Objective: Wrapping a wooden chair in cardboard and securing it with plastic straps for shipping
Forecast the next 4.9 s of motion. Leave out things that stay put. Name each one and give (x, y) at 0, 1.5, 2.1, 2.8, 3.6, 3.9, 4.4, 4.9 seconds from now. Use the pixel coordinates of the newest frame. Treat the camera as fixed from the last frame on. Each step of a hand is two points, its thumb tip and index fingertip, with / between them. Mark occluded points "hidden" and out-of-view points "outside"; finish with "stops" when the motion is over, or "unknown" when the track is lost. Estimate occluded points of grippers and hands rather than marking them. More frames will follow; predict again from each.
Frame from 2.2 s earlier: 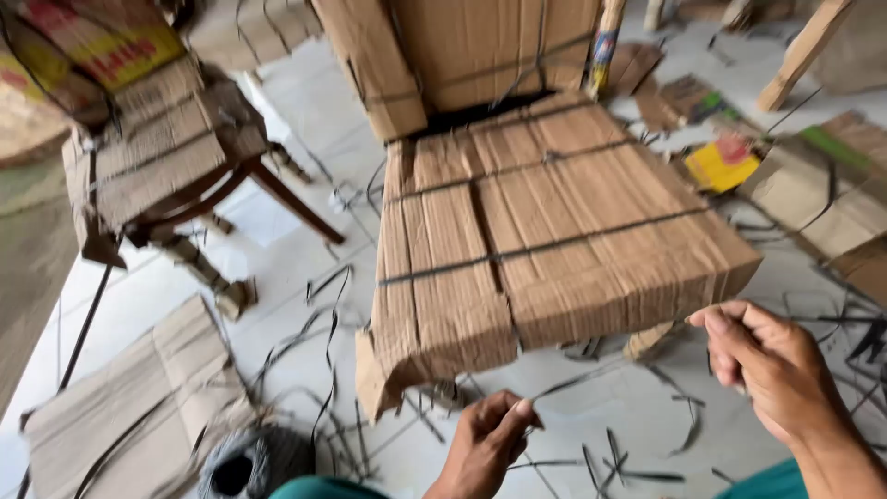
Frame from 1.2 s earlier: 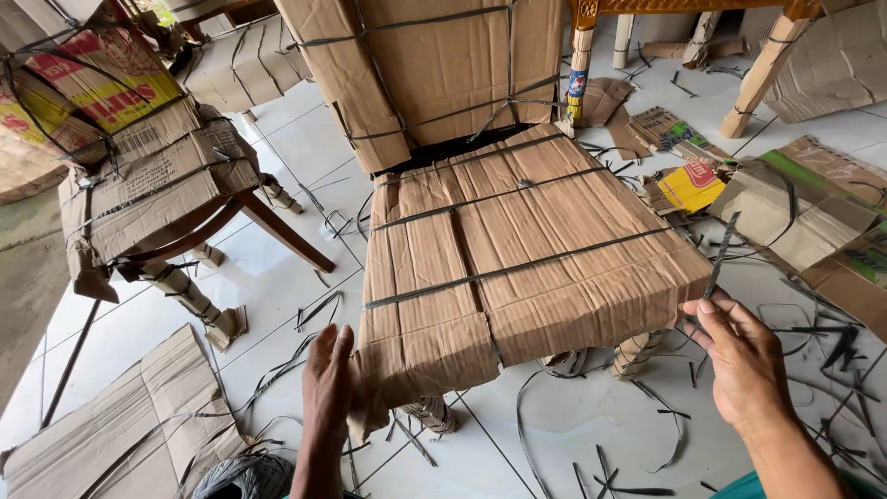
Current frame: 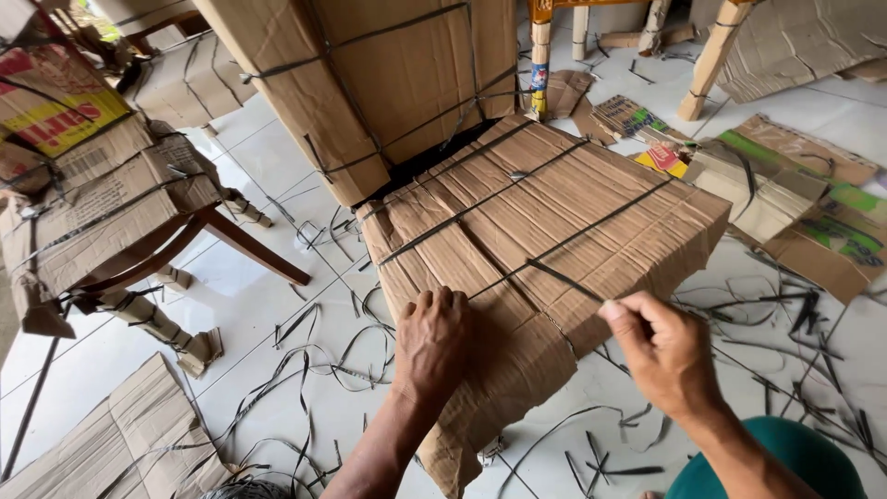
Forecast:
black plastic strap: (603, 305) (502, 298) (492, 286) (571, 324) (535, 311) (516, 312) (496, 307) (500, 300)
left hand: (461, 317)/(453, 303) (488, 289)/(461, 261) (497, 271)/(472, 249) (497, 287)/(500, 274) (508, 292)/(492, 293) (497, 280)/(488, 276) (485, 260)/(463, 226) (494, 293)/(500, 268)
right hand: (609, 314)/(610, 324) (500, 312)/(496, 306) (477, 279)/(469, 267) (686, 294)/(671, 291) (552, 297)/(553, 293) (520, 292)/(523, 287) (515, 278)/(517, 270) (525, 257)/(506, 264)

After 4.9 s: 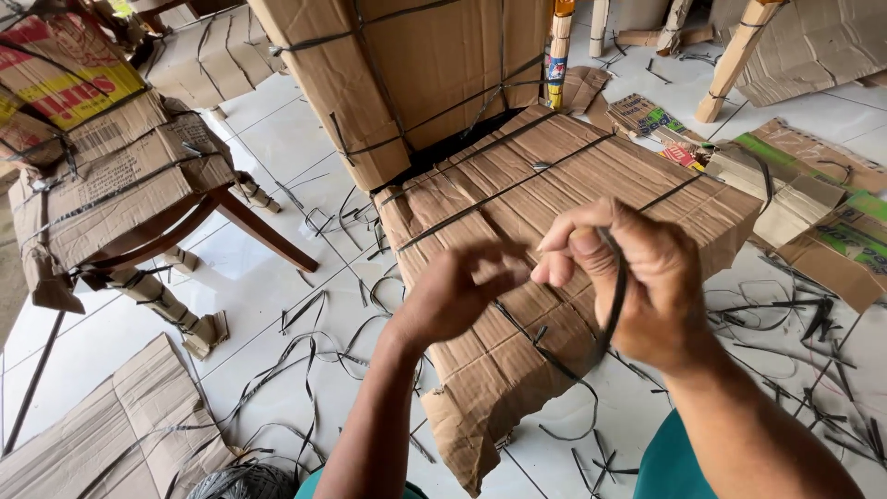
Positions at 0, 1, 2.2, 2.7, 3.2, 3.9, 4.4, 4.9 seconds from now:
black plastic strap: (534, 284) (576, 256) (609, 287) (628, 283) (676, 310) (648, 266) (517, 261) (518, 268)
left hand: (523, 278)/(528, 253) (491, 317)/(504, 295) (521, 299)/(532, 283) (504, 290)/(502, 283) (525, 282)/(538, 271) (440, 238)/(445, 213) (420, 216)/(417, 212) (439, 214)/(432, 212)
right hand: (571, 237)/(549, 245) (757, 139)/(738, 156) outside/(844, 310) outside/(861, 226) outside outside/(853, 198) (504, 232)/(515, 252) (490, 236)/(498, 253)

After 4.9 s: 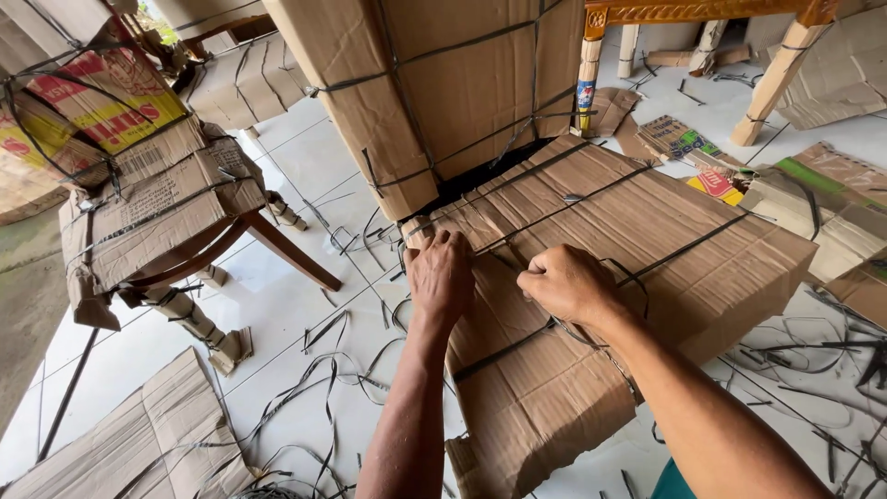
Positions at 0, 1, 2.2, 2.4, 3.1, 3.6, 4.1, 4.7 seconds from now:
black plastic strap: (554, 316) (591, 281) (582, 309) (590, 312) (550, 292) (560, 302) (568, 301) (531, 288)
left hand: (471, 254)/(464, 252) (485, 241)/(475, 251) (526, 194)/(542, 188) (549, 270)/(561, 240) (471, 207)/(496, 233) (439, 209)/(475, 232) (419, 184)/(471, 191) (459, 209)/(450, 192)
right hand: (526, 284)/(535, 301) (511, 260)/(511, 264) (602, 233)/(582, 268) (660, 275)/(623, 310) (621, 327)/(614, 327) (582, 428)/(586, 434) (614, 343)/(585, 279) (537, 218)/(552, 243)

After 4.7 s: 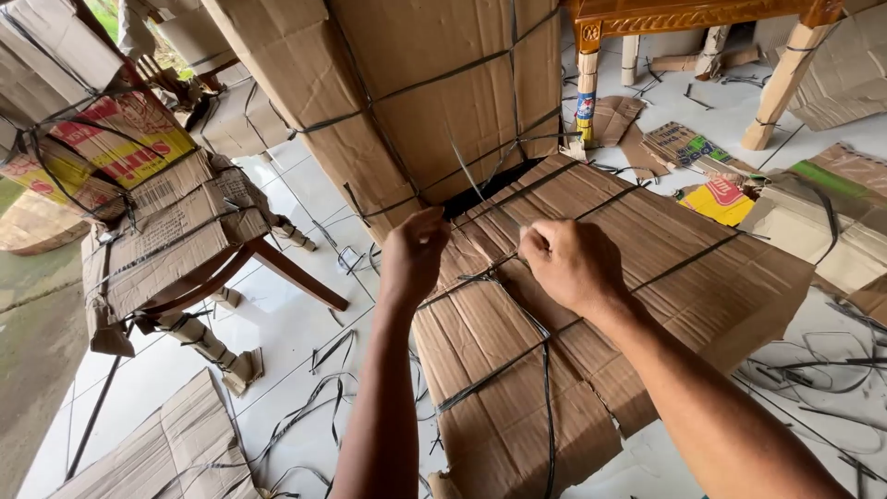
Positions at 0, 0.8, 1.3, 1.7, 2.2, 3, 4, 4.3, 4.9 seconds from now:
black plastic strap: (524, 308) (532, 324) (530, 329) (526, 324) (531, 323) (556, 331) (542, 324) (527, 314) (542, 343)
left hand: (449, 230)/(441, 212) (434, 223)/(440, 230) (423, 244)/(433, 242) (422, 237)/(430, 227) (442, 222)/(444, 229) (514, 243)/(527, 222) (471, 249)/(487, 260) (486, 293)/(489, 301) (514, 328)/(522, 335)
right hand: (527, 236)/(543, 261) (510, 257)/(517, 278) (510, 254)/(515, 274) (513, 250)/(519, 271) (511, 255)/(518, 271) (517, 238)/(515, 242) (612, 343)/(615, 341) (580, 384)/(592, 390) (622, 433)/(631, 451)

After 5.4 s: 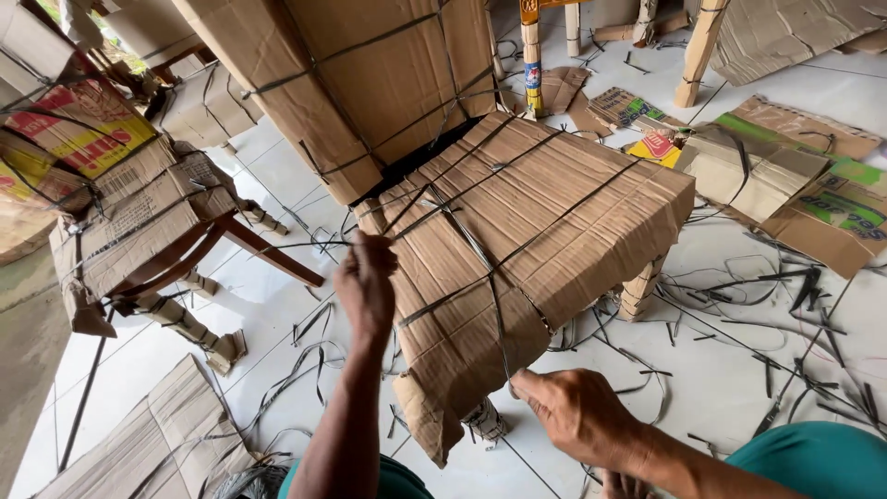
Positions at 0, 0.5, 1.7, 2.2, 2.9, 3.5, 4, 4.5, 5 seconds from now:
black plastic strap: (478, 256) (468, 254) (454, 277) (463, 282) (438, 279) (454, 275) (446, 270) (437, 274) (423, 297)
long looped black plastic strap: hidden hidden hidden hidden (810, 384) (810, 384) (810, 384) (810, 384) (772, 346)
left hand: (358, 233)/(395, 249) (314, 215)/(343, 213) (360, 217)/(404, 230) (496, 286)/(509, 308) (515, 281)/(521, 291) (515, 289)/(516, 294) (499, 301)/(504, 287) (505, 316)/(503, 290) (503, 345)/(491, 315)
right hand: (528, 395)/(529, 402) (472, 391)/(465, 391) (562, 393)/(553, 389) (560, 417)/(551, 404) (594, 419)/(585, 418) (626, 408)/(633, 416) (658, 386)/(660, 391) (674, 343)/(669, 344) (656, 295)/(674, 276)

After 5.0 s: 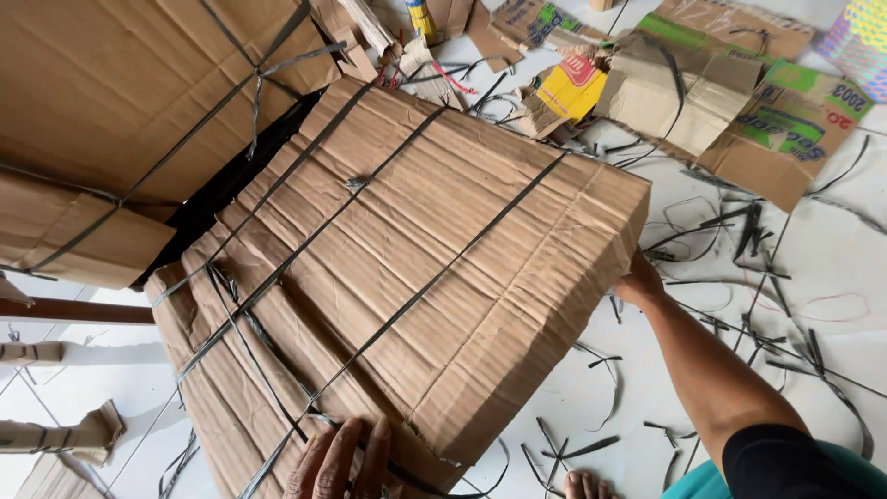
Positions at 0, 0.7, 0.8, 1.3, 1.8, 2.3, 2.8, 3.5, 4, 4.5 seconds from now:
cardboard-wrapped wooden chair: (333, 222) (333, 222) (333, 222) (333, 222) (333, 222) (359, 223) (350, 226) (387, 177) stops
black plastic strap: (298, 395) (301, 381) (300, 386) (307, 386) (303, 382) (339, 368) (339, 368) (339, 368) (339, 366) outside
long looped black plastic strap: (721, 298) (650, 316) (641, 306) (666, 384) (638, 405) (586, 387) stops
left hand: (408, 476)/(387, 426) (389, 482)/(377, 437) outside/(370, 447) outside outside outside outside outside outside outside
right hand: (600, 270)/(617, 241) (605, 400)/(606, 397) (602, 400)/(612, 397) (653, 467)/(661, 477) outside/(628, 497) outside/(626, 443) outside/(532, 448) (550, 360)/(535, 359) (540, 363)/(523, 358) (493, 419)/(483, 412)

